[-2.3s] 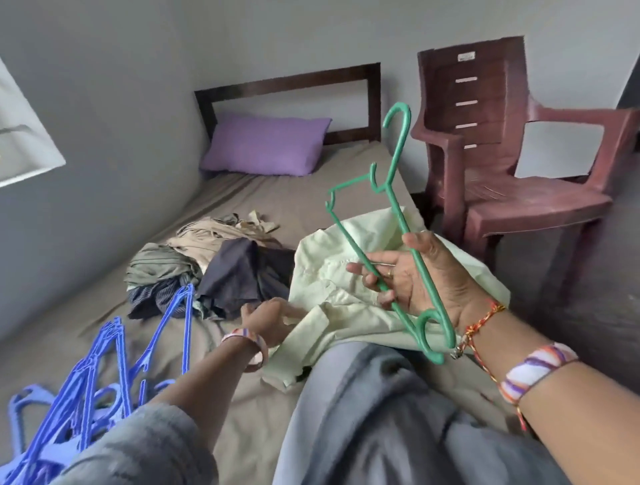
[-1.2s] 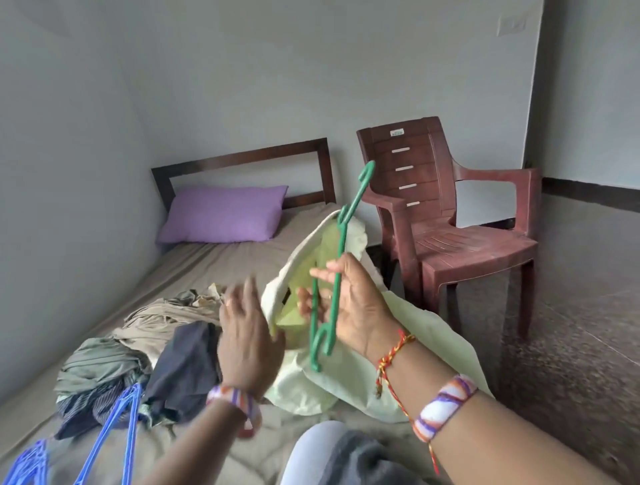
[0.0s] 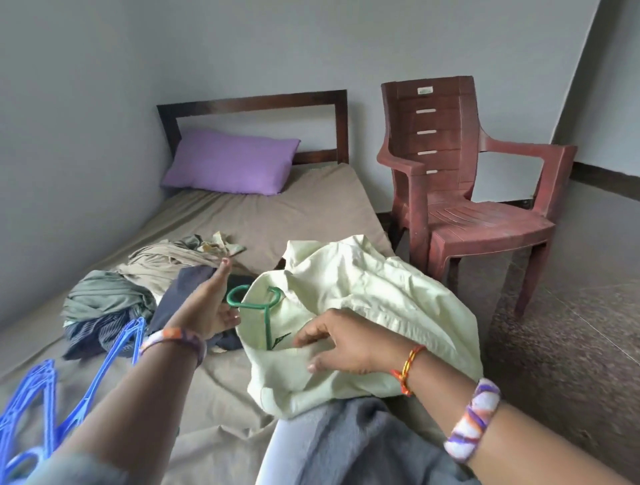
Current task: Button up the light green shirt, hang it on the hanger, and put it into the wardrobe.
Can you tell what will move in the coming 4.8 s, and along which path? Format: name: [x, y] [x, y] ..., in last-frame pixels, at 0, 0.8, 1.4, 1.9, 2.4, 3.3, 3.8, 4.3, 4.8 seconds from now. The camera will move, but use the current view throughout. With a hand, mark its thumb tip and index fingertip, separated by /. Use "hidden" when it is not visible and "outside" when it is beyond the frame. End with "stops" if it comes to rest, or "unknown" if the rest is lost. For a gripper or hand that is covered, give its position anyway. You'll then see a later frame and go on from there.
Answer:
light green shirt: [365, 315] [346, 321] [343, 332] [351, 320] [345, 323] [348, 323] stops
green plastic hanger: [268, 318] [271, 300] [237, 331] [193, 326] stops
left hand: [238, 258]/[250, 284] [246, 251]/[247, 264] [186, 310]/[190, 307] [292, 317]/[298, 314] [260, 290]/[255, 292] [275, 313]/[280, 308] [286, 317]/[286, 314] [275, 327]/[284, 323] [269, 321]/[270, 319]
right hand: [306, 366]/[291, 342] [298, 288]/[302, 271] [339, 296]/[342, 298] [307, 340]/[301, 320] [265, 323]/[265, 328] [276, 316]/[280, 313] [285, 323]/[288, 309] [282, 325]/[298, 304] [277, 323]/[286, 308]

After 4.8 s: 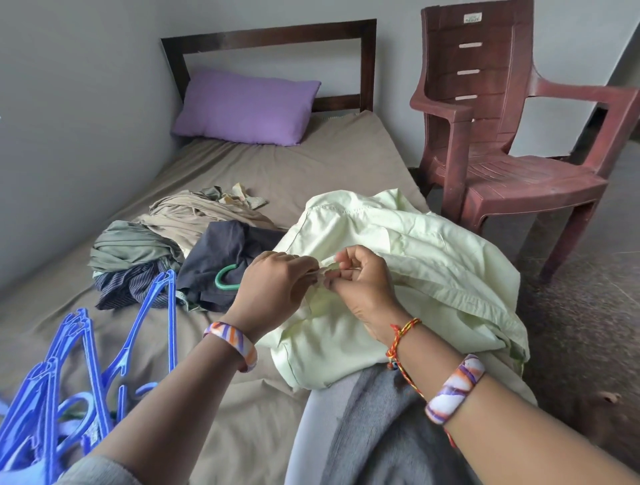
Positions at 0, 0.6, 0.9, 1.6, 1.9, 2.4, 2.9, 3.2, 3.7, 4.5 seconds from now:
light green shirt: [400, 285] [397, 281] [397, 278] [399, 278] [399, 279] [410, 279] [408, 282] [406, 279] [402, 277] [406, 268]
left hand: [312, 276]/[312, 274] [306, 265]/[292, 272] [304, 259]/[302, 264] [311, 279]/[305, 284] [304, 278]/[304, 281] [311, 271]/[313, 280] [303, 286]/[305, 287] [301, 259]/[298, 266] [307, 276]/[314, 278] [305, 262]/[304, 264]
right hand: [320, 279]/[331, 262] [309, 262]/[303, 255] [309, 259]/[304, 257] [323, 262]/[313, 262] [310, 281]/[307, 291] [311, 270]/[310, 269] [303, 286]/[304, 289] [304, 258]/[306, 272] [307, 277]/[302, 276] [305, 270]/[304, 275]

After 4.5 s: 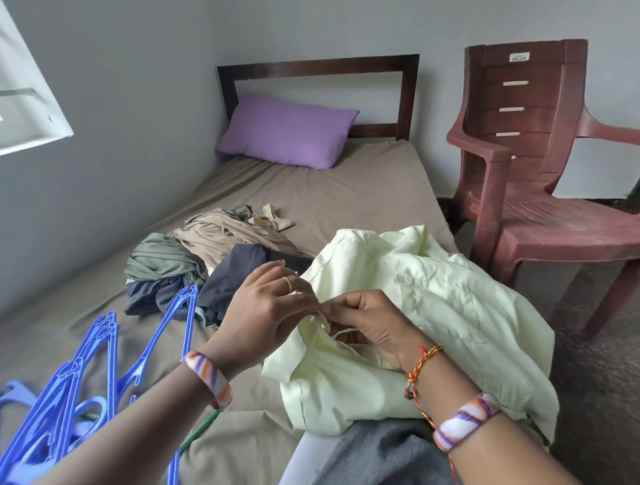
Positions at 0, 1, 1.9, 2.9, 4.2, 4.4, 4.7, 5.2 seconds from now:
light green shirt: [420, 320] [414, 331] [415, 329] [434, 224] outside outside hidden hidden
green plastic hanger: [243, 313] [243, 313] [243, 313] [452, 92] hidden hidden hidden hidden
left hand: [317, 301]/[316, 303] [309, 329]/[307, 325] [215, 304]/[228, 323] [344, 91]/[362, 102] unknown
right hand: [316, 308]/[315, 313] [307, 328]/[311, 345] [307, 336]/[331, 345] [437, 187]/[440, 202] outside outside unknown

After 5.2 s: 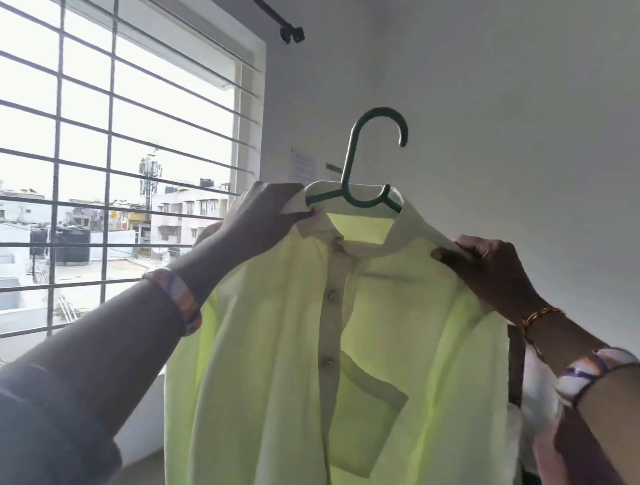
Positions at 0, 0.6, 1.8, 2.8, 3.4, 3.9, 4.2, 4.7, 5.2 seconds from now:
light green shirt: [340, 350] outside hidden hidden hidden hidden hidden hidden hidden
green plastic hanger: [360, 200] outside hidden hidden hidden hidden hidden hidden hidden
left hand: [315, 204]/[313, 201] outside unknown
right hand: [435, 248]/[453, 267] outside unknown

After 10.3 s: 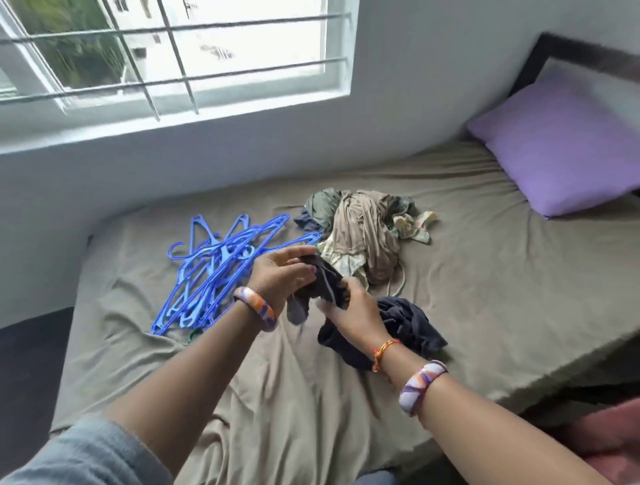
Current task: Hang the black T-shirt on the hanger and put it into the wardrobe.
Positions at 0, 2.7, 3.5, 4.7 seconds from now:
black T-shirt: [370, 320] [302, 312] [252, 353] [258, 358]
blue plastic hanger: [212, 268] [212, 268] [212, 268] [172, 277]
left hand: [314, 270]/[317, 252] [170, 320]/[198, 324] [169, 327]/[157, 325] [191, 326]/[192, 336]
right hand: [316, 300]/[332, 290] [376, 253]/[324, 240] [270, 333]/[260, 326] [278, 336]/[271, 332]

